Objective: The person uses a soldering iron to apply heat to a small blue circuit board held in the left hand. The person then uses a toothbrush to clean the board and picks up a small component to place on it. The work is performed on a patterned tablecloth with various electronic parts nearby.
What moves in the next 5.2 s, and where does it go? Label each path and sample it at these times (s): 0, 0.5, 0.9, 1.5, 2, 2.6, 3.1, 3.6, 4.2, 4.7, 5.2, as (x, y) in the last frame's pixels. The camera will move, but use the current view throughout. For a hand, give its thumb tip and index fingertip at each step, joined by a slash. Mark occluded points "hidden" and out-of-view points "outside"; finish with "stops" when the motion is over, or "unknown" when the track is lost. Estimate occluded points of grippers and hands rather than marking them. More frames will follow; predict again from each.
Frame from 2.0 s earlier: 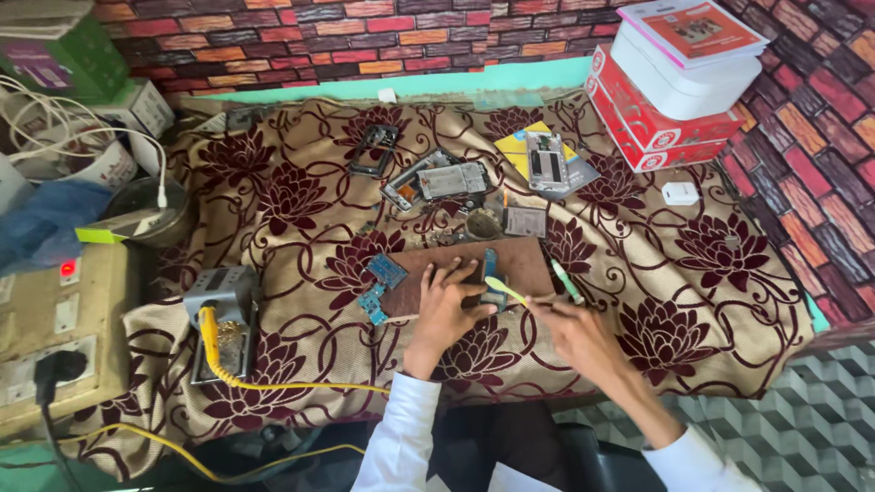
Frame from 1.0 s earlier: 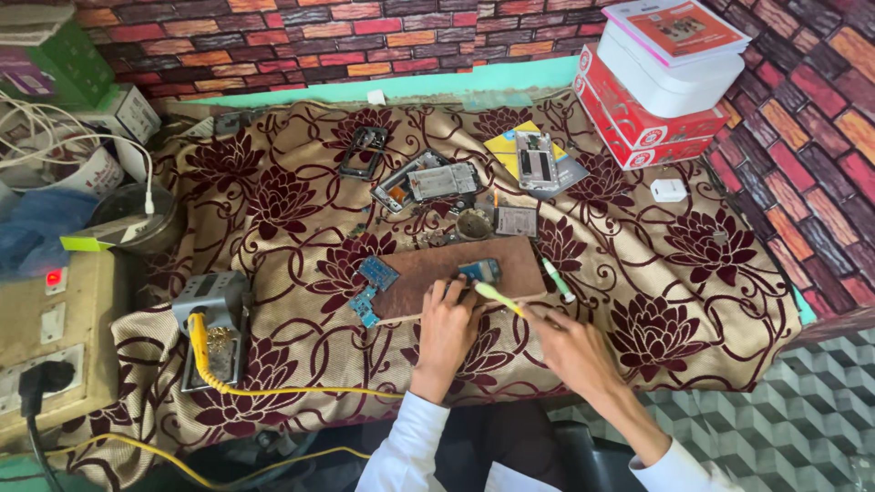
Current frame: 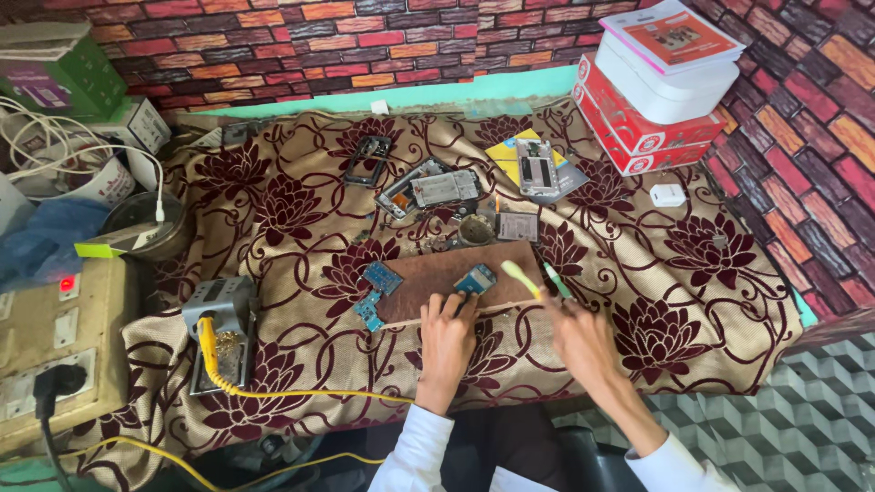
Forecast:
yellow and green toothbrush: (539, 294) (516, 317) (522, 314) (564, 295) (572, 265) (557, 275) stops
blue circuit board with silver shield: (473, 283) (472, 282) (473, 281) (474, 288) (465, 273) (439, 256) (418, 243) stops
small green circuit component: hidden hidden hidden hidden hidden hidden hidden (477, 229) (464, 294) (468, 305) (472, 303)
left hand: (471, 316)/(472, 291) (469, 314)/(472, 293) (469, 315)/(471, 293) (468, 311)/(470, 289) (439, 297)/(453, 279) (400, 244)/(405, 230) (430, 256)/(425, 248) (420, 275)/(417, 263) (453, 305)/(450, 287) (438, 309)/(446, 281) (456, 308)/(455, 287)
right hand: (572, 326)/(551, 288) (551, 343)/(524, 315) (564, 340)/(530, 302) (581, 321)/(570, 296) (580, 282)/(573, 259) (556, 194)/(546, 181) (532, 165)/(524, 155) (496, 235)/(493, 232) (485, 302)/(478, 288) (477, 312)/(478, 304) (499, 297)/(498, 288)

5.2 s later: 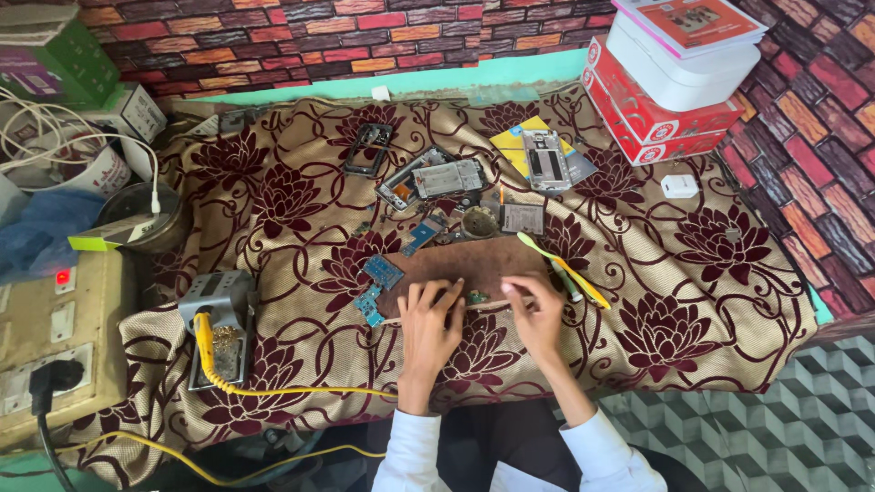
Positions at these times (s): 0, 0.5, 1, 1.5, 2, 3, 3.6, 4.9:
left hand: (460, 301)/(460, 280) (469, 307)/(468, 293) (465, 300)/(462, 290) (455, 296)/(451, 289) (452, 298)/(449, 289) (451, 303)/(455, 284) (457, 298)/(450, 298) outside/(223, 480)
right hand: (505, 289)/(503, 281) (480, 305)/(482, 292) (486, 290)/(481, 281) (495, 286)/(496, 272) (496, 291)/(495, 277) (473, 303)/(477, 291) (492, 289)/(493, 274) (208, 351)/(193, 341)

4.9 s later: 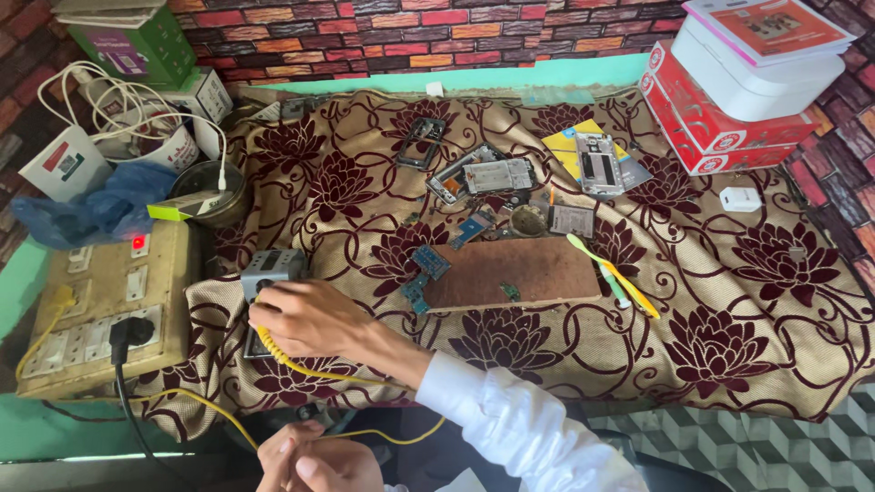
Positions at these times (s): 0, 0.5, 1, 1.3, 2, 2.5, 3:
yellow soldering iron: (261, 303) (443, 251) (617, 254) (659, 262) (644, 257) (646, 269) (778, 296)
left hand: (303, 461)/(286, 446) (298, 391)/(306, 386) (497, 306)/(496, 271) (506, 298)/(510, 276) (508, 299)/(502, 291) (495, 289)/(491, 284) (608, 342)/(639, 309)
right hand: (273, 325)/(261, 315) (476, 254)/(469, 248) (695, 247)/(657, 249) (723, 268)/(684, 261) (662, 267)/(661, 266) (657, 269)/(653, 259) (801, 301)/(782, 303)

